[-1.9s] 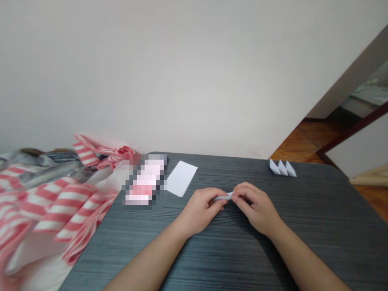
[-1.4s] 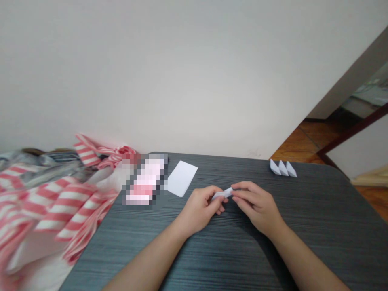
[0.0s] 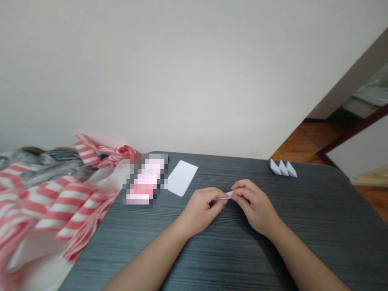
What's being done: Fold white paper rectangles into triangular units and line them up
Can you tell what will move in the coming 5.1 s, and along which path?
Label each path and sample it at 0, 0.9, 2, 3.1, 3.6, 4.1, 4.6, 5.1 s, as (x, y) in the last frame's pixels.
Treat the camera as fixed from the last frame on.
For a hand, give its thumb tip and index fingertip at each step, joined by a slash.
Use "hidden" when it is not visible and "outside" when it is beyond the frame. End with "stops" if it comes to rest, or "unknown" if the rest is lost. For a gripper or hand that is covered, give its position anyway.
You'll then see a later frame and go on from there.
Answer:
small folded white paper: (226, 196) (223, 198) (222, 199) (221, 201) stops
left hand: (226, 201)/(231, 203) (226, 201)/(229, 198) (227, 203)/(228, 207) (228, 200)/(229, 210) (229, 200)/(227, 210) (227, 199)/(226, 209) (227, 202)/(227, 210) (228, 202)/(227, 212)
right hand: (235, 195)/(230, 200) (233, 198)/(231, 204) (231, 201)/(230, 208) (231, 201)/(228, 203) (232, 201)/(228, 208) (237, 197)/(230, 198) (231, 204)/(233, 212) (230, 204)/(233, 214)

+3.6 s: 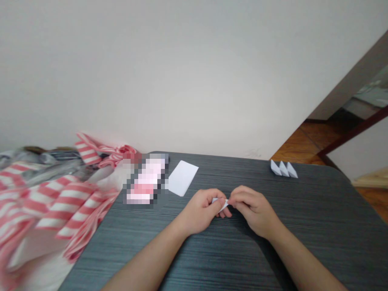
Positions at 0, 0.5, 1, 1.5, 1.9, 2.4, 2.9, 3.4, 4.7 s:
small folded white paper: (222, 203) (223, 203) (222, 203) (222, 203) (225, 202) (229, 191) (229, 194) (230, 195) (231, 209)
left hand: (229, 200)/(228, 210) (228, 199)/(227, 209) (228, 202)/(228, 210) (228, 202)/(228, 212) (226, 192)/(227, 196) (226, 194)/(224, 204) (227, 196)/(226, 210) (228, 198)/(227, 210) (230, 203)/(230, 209)
right hand: (233, 201)/(228, 208) (237, 197)/(231, 198) (231, 204)/(233, 213) (231, 204)/(233, 215) (234, 201)/(235, 210) (241, 194)/(242, 202) (241, 195)/(242, 206) (240, 196)/(242, 206) (237, 198)/(239, 208)

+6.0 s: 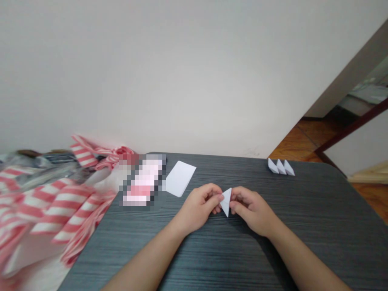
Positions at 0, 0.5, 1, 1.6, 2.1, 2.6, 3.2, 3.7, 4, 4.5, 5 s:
left hand: (223, 196)/(222, 201) (226, 201)/(230, 203) (229, 208)/(229, 199) (229, 206)/(229, 201) (228, 205)/(230, 199) (223, 199)/(224, 190) (227, 203)/(227, 196) (225, 202)/(225, 202) (226, 203)/(225, 206) (227, 206)/(220, 212) (227, 207)/(221, 215)
right hand: (230, 203)/(228, 206) (228, 206)/(228, 202) (229, 204)/(227, 200) (231, 203)/(226, 195) (230, 199)/(224, 195) (232, 200)/(224, 196) (228, 203)/(224, 189) (230, 199)/(232, 208) stops

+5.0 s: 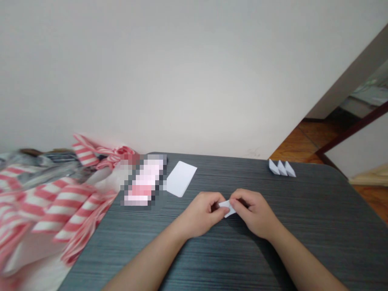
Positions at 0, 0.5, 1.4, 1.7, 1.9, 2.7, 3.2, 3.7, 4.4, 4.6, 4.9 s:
small folded white paper: (228, 209) (229, 208) (226, 208) (225, 212) (224, 211) (224, 211) (223, 210) (226, 201) stops
left hand: (228, 209)/(223, 216) (228, 209)/(222, 217) (227, 202)/(225, 217) (227, 202)/(227, 212) (226, 201)/(224, 212) (226, 200)/(224, 209) (226, 200)/(224, 211) (225, 195)/(224, 206) (224, 194)/(225, 207) (225, 195)/(226, 203) (226, 195)/(225, 207)
right hand: (231, 201)/(231, 209) (231, 199)/(232, 207) (230, 204)/(233, 215) (228, 205)/(233, 217) (228, 206)/(233, 217) (229, 206)/(235, 217) (230, 206)/(234, 216) (234, 201)/(238, 211) (233, 201)/(237, 211) (234, 199)/(238, 209) (232, 201)/(234, 210)

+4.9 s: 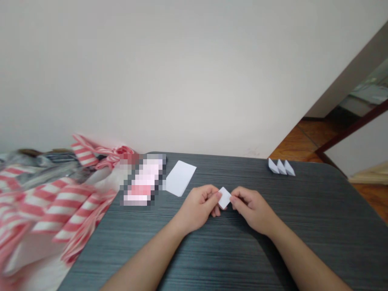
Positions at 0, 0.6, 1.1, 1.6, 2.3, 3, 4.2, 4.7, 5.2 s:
left hand: (224, 194)/(223, 205) (225, 195)/(224, 208) (226, 196)/(225, 211) (229, 205)/(229, 204) (226, 198)/(225, 206) (225, 197)/(224, 208) (225, 198)/(227, 214) stops
right hand: (231, 199)/(233, 208) (229, 203)/(226, 201) (227, 206)/(227, 210) (232, 196)/(232, 204) (229, 198)/(229, 205) (229, 198)/(229, 206) (232, 195)/(233, 205) (230, 198)/(232, 207) (230, 199)/(234, 212)

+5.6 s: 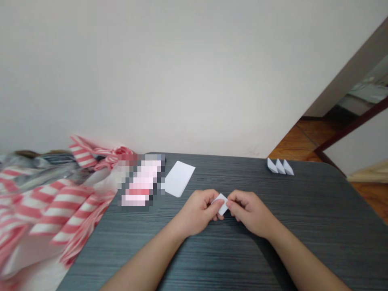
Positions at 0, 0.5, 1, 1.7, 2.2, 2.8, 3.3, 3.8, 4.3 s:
left hand: (225, 201)/(223, 213) (225, 199)/(224, 211) (224, 199)/(223, 215) (223, 197)/(221, 211) (223, 196)/(221, 209) (223, 195)/(222, 205) (223, 198)/(222, 210) (225, 203)/(227, 211) (225, 200)/(222, 213)
right hand: (227, 203)/(230, 213) (229, 201)/(235, 213) (228, 202)/(231, 210) (229, 200)/(234, 210) (232, 198)/(237, 209) (232, 199)/(237, 211) (233, 201)/(224, 191) (230, 203)/(231, 208) (228, 202)/(225, 197)

